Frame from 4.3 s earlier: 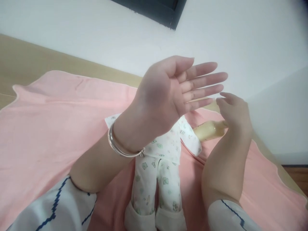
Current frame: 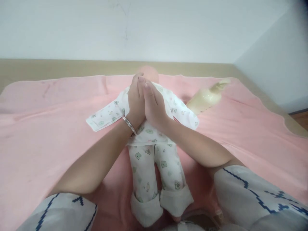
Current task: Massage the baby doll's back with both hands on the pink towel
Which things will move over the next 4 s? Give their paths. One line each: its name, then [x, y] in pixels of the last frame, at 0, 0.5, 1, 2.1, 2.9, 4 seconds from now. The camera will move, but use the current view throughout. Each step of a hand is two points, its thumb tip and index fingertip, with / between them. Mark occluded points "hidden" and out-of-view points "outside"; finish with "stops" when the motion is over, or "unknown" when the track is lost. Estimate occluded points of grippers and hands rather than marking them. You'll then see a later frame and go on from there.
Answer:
left hand: [146, 79]/[147, 87] [140, 94]/[142, 87] [141, 100]/[140, 89] [135, 100]/[140, 91] [136, 105]/[141, 94] [143, 104]/[147, 92]
right hand: [145, 81]/[137, 96] [141, 98]/[129, 96] [136, 122]/[131, 103] [145, 104]/[139, 91] [147, 106]/[142, 92] [149, 102]/[147, 88]

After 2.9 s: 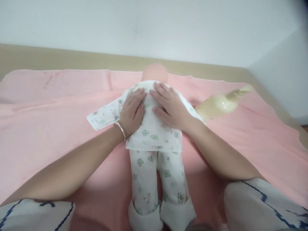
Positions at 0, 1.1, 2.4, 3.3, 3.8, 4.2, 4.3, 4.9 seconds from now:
left hand: [142, 106]/[148, 94] [149, 105]/[155, 92] [151, 99]/[149, 87] [155, 111]/[159, 94] [151, 101]/[149, 88] [154, 105]/[155, 89] [154, 101]/[152, 87] [153, 99]/[151, 88]
right hand: [153, 108]/[149, 92] [156, 103]/[155, 87] [152, 113]/[153, 98] [161, 98]/[158, 89] [157, 104]/[156, 90] [161, 99]/[160, 93] [161, 102]/[162, 94] [158, 99]/[154, 87]

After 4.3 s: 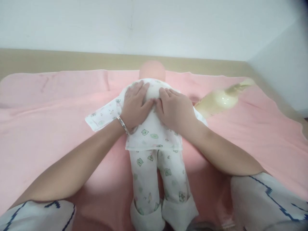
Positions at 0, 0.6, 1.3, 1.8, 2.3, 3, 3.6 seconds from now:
left hand: [152, 99]/[150, 85] [151, 98]/[148, 86] [152, 107]/[151, 91] [150, 94]/[144, 85] [148, 101]/[153, 87] [148, 96]/[150, 87] [148, 97]/[150, 87]
right hand: [159, 100]/[160, 92] [156, 97]/[152, 85] [157, 98]/[155, 85] [154, 109]/[152, 97] [156, 101]/[156, 89] [152, 102]/[150, 88] [155, 104]/[150, 87]

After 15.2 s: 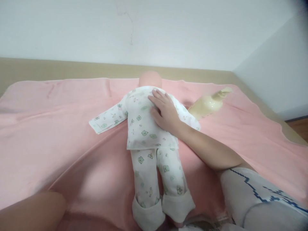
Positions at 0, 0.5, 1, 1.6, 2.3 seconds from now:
right hand: [153, 109]/[147, 99] [153, 108]/[147, 98] [154, 102]/[146, 94] [224, 67]/[215, 56] [203, 76]/[203, 68]

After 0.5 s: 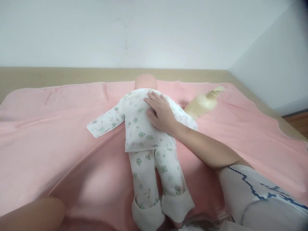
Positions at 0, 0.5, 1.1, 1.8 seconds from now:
right hand: [149, 110]/[144, 100] [150, 104]/[142, 97] [215, 67]/[207, 57] [196, 77]/[196, 69]

